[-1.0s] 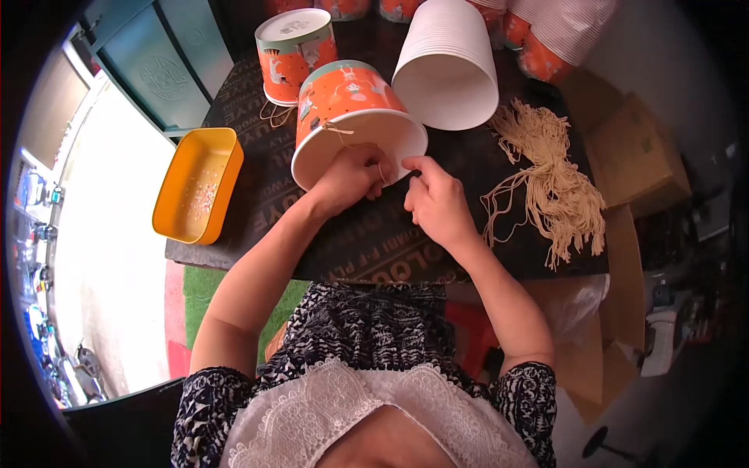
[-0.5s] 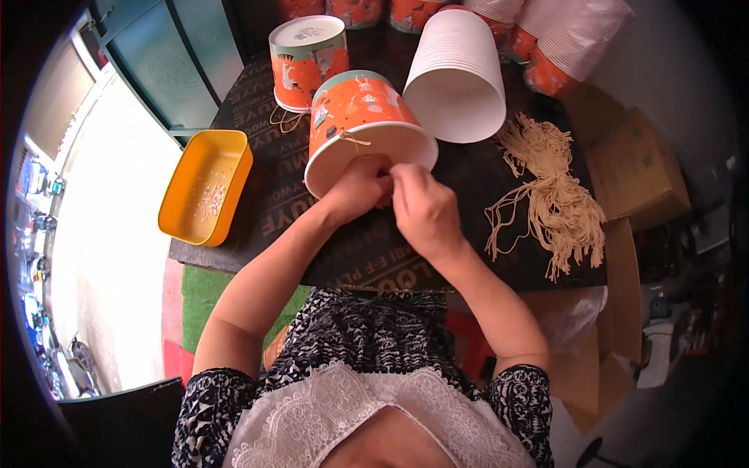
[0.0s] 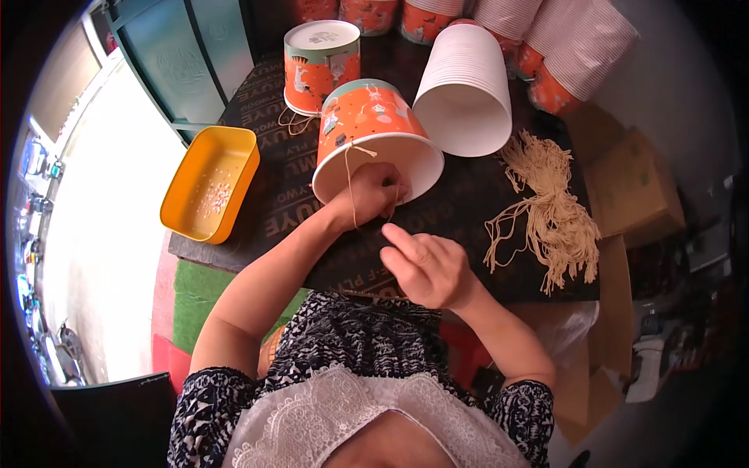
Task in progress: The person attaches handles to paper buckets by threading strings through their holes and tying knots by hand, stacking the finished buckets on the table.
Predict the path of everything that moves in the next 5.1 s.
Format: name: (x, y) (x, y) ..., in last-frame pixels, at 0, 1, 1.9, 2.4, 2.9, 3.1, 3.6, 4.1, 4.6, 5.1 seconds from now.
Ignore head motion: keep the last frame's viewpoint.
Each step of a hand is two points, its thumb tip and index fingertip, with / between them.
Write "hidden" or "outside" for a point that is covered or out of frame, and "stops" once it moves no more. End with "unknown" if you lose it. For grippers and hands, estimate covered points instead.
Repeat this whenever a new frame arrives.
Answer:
beige handle string: (355, 216) (360, 218) (354, 223) (368, 220) (357, 223) (355, 221) (349, 215) (373, 199) (372, 210) (372, 212)
left hand: (404, 192)/(400, 195) (407, 191)/(402, 194) (397, 198)/(396, 191) (398, 193)/(395, 186) (399, 197)/(394, 189) (393, 197)/(392, 191) (381, 192)/(381, 187) (400, 176)/(395, 177) (396, 182)/(392, 186) (409, 190)/(407, 192)
right hand: (396, 259)/(393, 249) (410, 194)/(415, 195) (414, 193)/(413, 186) (416, 195)/(412, 182) (412, 195)/(410, 185) (409, 197)/(412, 190) (410, 205)/(412, 196) (424, 194)/(426, 188) (427, 200)/(429, 190) (419, 205)/(422, 193)

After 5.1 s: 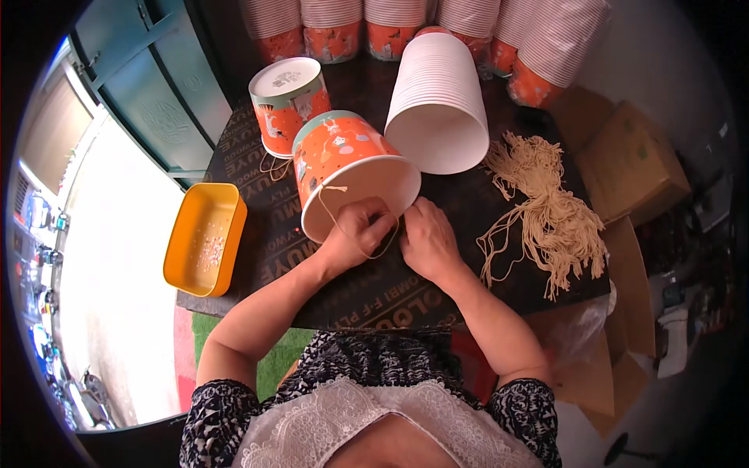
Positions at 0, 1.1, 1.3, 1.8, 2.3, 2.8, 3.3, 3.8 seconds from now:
orange patterned paper bucket: (352, 173) (347, 179) (347, 179) (348, 178) (344, 181) (339, 183) (335, 185) (330, 185)
beige handle string: (358, 248) (365, 239) (365, 239) (361, 236) (363, 238) (352, 250) (346, 246) (345, 241)
left hand: (391, 222)/(389, 224) (388, 233)/(388, 229) (388, 231)/(387, 228) (386, 232)/(387, 227) (380, 229)/(380, 224) (379, 224)/(378, 223) (377, 216)/(379, 217) (363, 214)/(371, 212)
right hand: (405, 233)/(406, 221) (399, 226)/(399, 226) (401, 225)/(400, 225) (400, 221)/(403, 222) (403, 231)/(408, 214) (396, 225)/(396, 214) (384, 225)/(388, 221) (387, 221)/(388, 219)

